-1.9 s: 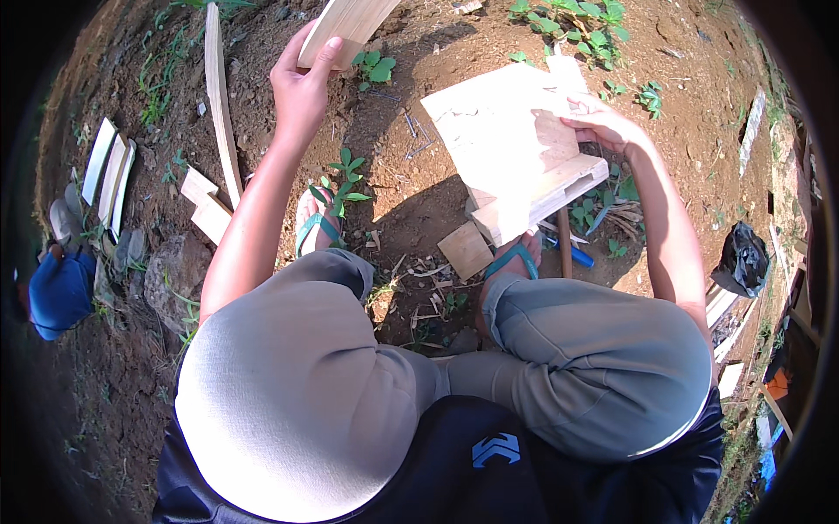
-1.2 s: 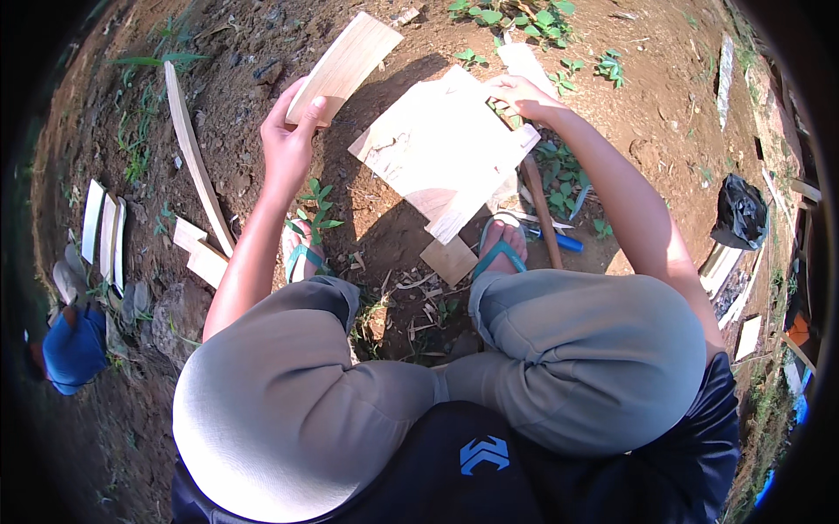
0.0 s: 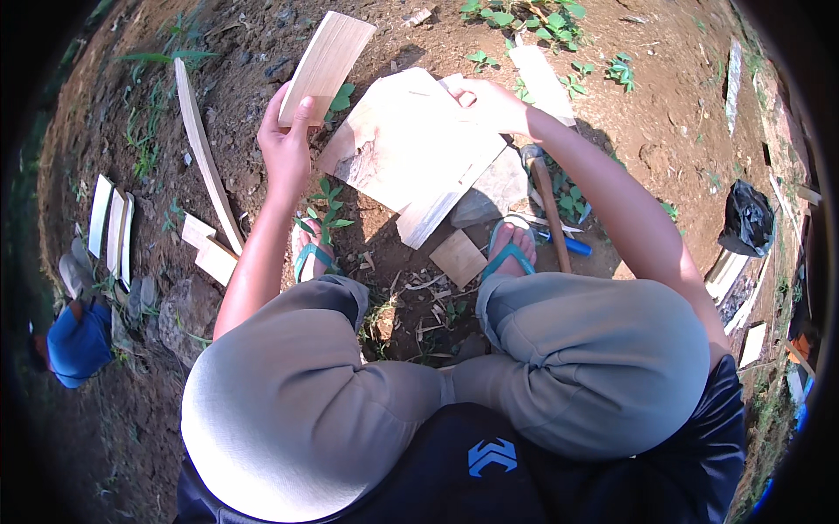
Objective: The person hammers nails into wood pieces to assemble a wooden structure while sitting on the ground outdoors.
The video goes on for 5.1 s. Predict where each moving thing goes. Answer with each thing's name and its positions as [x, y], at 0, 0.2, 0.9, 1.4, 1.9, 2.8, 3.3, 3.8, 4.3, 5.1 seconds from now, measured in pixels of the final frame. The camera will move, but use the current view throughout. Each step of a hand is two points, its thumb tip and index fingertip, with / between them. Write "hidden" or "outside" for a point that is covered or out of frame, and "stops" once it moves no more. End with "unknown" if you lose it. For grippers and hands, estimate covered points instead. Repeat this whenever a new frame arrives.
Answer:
short rectangular wooden plank: [326, 68] [332, 62] [405, 57] [442, 62] [444, 69] [427, 82] [435, 96] [437, 103] [431, 89] [431, 88]
house-shaped wooden panel with attached base strip: [413, 151] [420, 149] [460, 146] [462, 150] [456, 161] stops
left hand: [310, 96]/[297, 84] [313, 90]/[300, 77] [376, 80]/[368, 60] [414, 77]/[411, 58] [417, 87]/[412, 65] [392, 107]/[391, 75] [400, 134]/[402, 94] [399, 136]/[401, 101] [388, 106]/[392, 85] [395, 110]/[399, 83]
right hand: [450, 107]/[446, 101] [451, 103]/[444, 102] [503, 113]/[492, 114] [496, 120]/[489, 122] [492, 105]/[489, 85] [476, 84]/[466, 63] [476, 85]/[467, 65] [480, 83]/[472, 66] [490, 80]/[485, 71] [488, 81]/[482, 68]

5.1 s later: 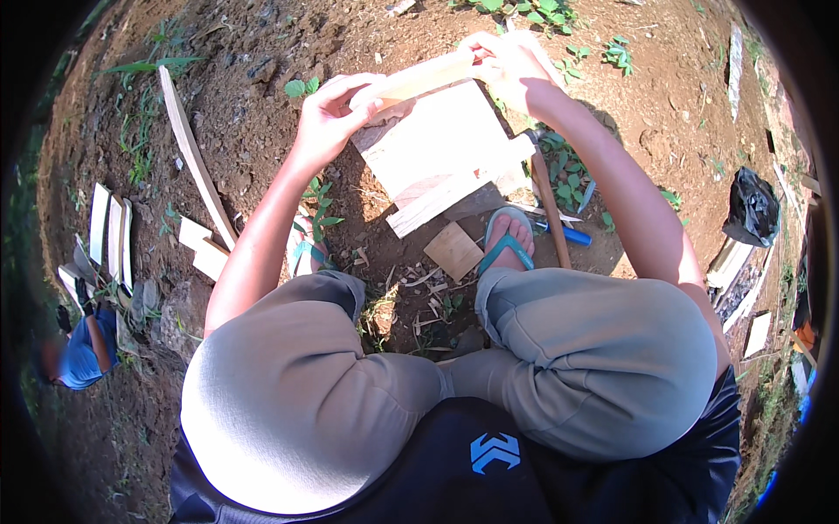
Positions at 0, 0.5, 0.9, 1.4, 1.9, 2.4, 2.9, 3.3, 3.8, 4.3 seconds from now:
short rectangular wooden plank: [414, 80] [418, 81] [420, 79] [421, 81] [422, 87] [424, 101] [424, 104] [409, 82] [418, 78] [435, 69]
left hand: [378, 104]/[380, 77] [388, 103]/[390, 77] [407, 97]/[406, 78] [409, 99]/[405, 79] [416, 106]/[408, 86] [411, 129]/[409, 110] [411, 137]/[409, 121] [385, 97]/[377, 77] [401, 95]/[398, 70] [418, 78]/[421, 58]
right hand: [473, 69]/[468, 56] [478, 76]/[472, 66] [477, 79]/[474, 65] [475, 75]/[470, 63] [476, 73]/[461, 57] [474, 71]/[458, 55] [466, 82]/[460, 63] [471, 84]/[462, 70] [483, 72]/[468, 60] [553, 197]/[562, 178]

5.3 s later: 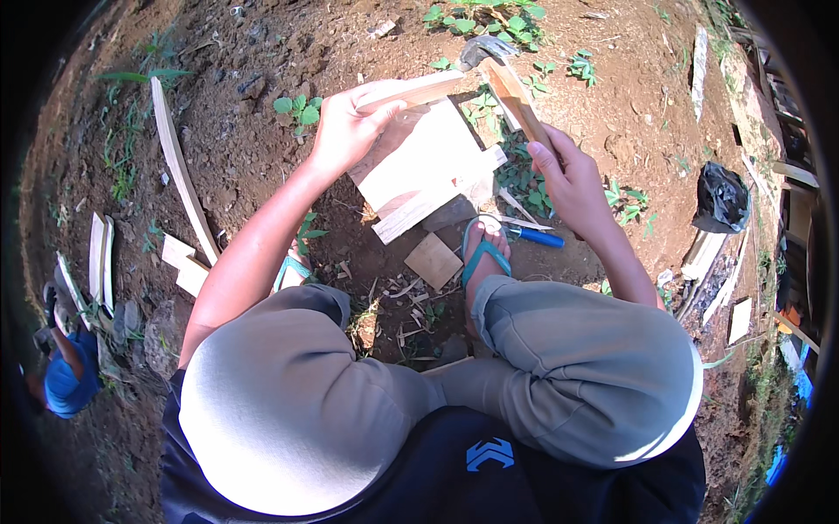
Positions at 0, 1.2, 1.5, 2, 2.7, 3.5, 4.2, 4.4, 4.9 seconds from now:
short rectangular wooden plank: [409, 92] [409, 91] [409, 89] [407, 83] [401, 91] [403, 88] [404, 88] [404, 88] [457, 160]
house-shaped wooden panel with attached base strip: [423, 165] [423, 165] [423, 165] [423, 165] [423, 165] [423, 165] [423, 165] [423, 165] [425, 125]
claw hammer with wooden handle: [522, 111] [552, 85] [525, 95] [561, 74] [500, 118] [496, 103] [537, 84] [520, 95] [552, 123]
left hand: [402, 105]/[403, 87] [398, 106]/[396, 88] [397, 108]/[395, 90] [393, 97]/[395, 80] [388, 104]/[388, 85] [391, 103]/[389, 83] [346, 162]/[332, 168] [362, 172]/[366, 189] [385, 169]/[375, 161]
right hand: [537, 145]/[531, 132] [534, 139]/[542, 115] [523, 146]/[530, 120] [544, 129]/[555, 109] [516, 152]/[521, 129] [508, 136]/[511, 114] [516, 113]/[522, 119] [495, 129]/[505, 117] [507, 163]/[526, 139]

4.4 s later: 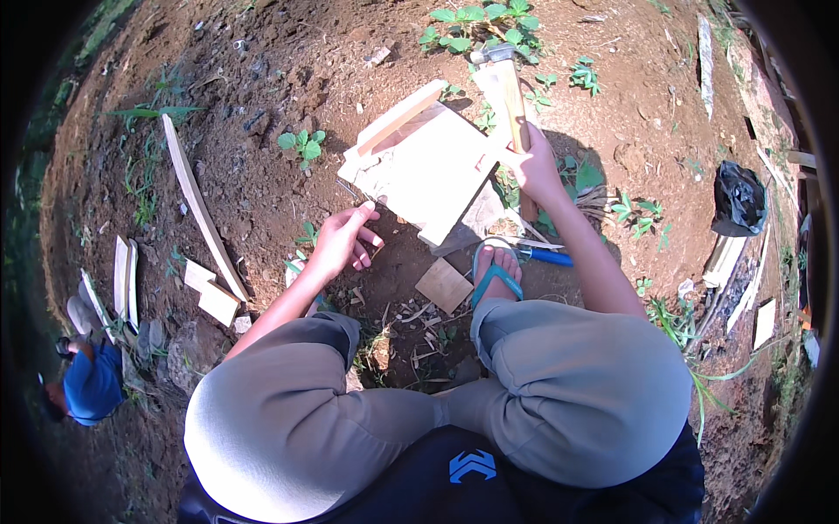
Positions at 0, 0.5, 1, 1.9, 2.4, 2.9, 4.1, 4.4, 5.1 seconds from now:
short rectangular wooden plank: [401, 115] [458, 184] [455, 194] [473, 208] [498, 243] [499, 245] [497, 263] [508, 255] [505, 218]
house-shaped wooden panel with attached base strip: [426, 168] [405, 157] [400, 168] [366, 206] [315, 258] [297, 259] [323, 261] [317, 258] [321, 253]
claw hammer with wooden handle: [515, 111] [550, 138] [544, 156] [585, 168] [577, 172] [576, 168] [573, 189] [571, 193] [603, 133]
left hand: [365, 203]/[373, 217] [387, 198]/[379, 190] [379, 195]/[372, 172] [404, 220]/[396, 189] [435, 234]/[428, 190] [435, 238]/[432, 193] [433, 238]/[447, 202] [432, 232]/[437, 196] [438, 223]/[434, 194]
right hand: [495, 148]/[506, 134] [509, 183]/[528, 156] [502, 205]/[521, 178] [571, 198]/[565, 192] [538, 192]/[558, 187] [542, 189]/[560, 185] [552, 211]/[562, 208] [552, 204]/[555, 199] [549, 191]/[573, 170]

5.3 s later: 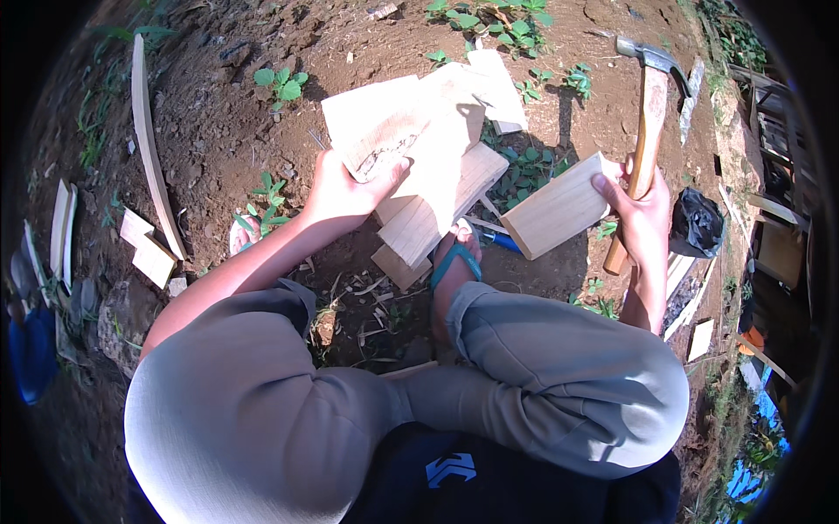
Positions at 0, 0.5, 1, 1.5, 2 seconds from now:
short rectangular wooden plank: [561, 206] [522, 242] stops
house-shaped wooden panel with attached base strip: [426, 157] [394, 149] [377, 157] [400, 216] [408, 195]
claw hammer with wooden handle: [648, 135] [538, 180] [532, 190] [550, 188] [536, 180]
left hand: [403, 169]/[402, 141] [349, 132]/[349, 112] [320, 134]/[319, 117] [358, 178]/[358, 167] [360, 155]/[360, 149]
right hand: [598, 175]/[619, 166] [531, 224]/[543, 206] [525, 223]/[533, 205] [539, 221]/[549, 210] [542, 212]/[536, 217]

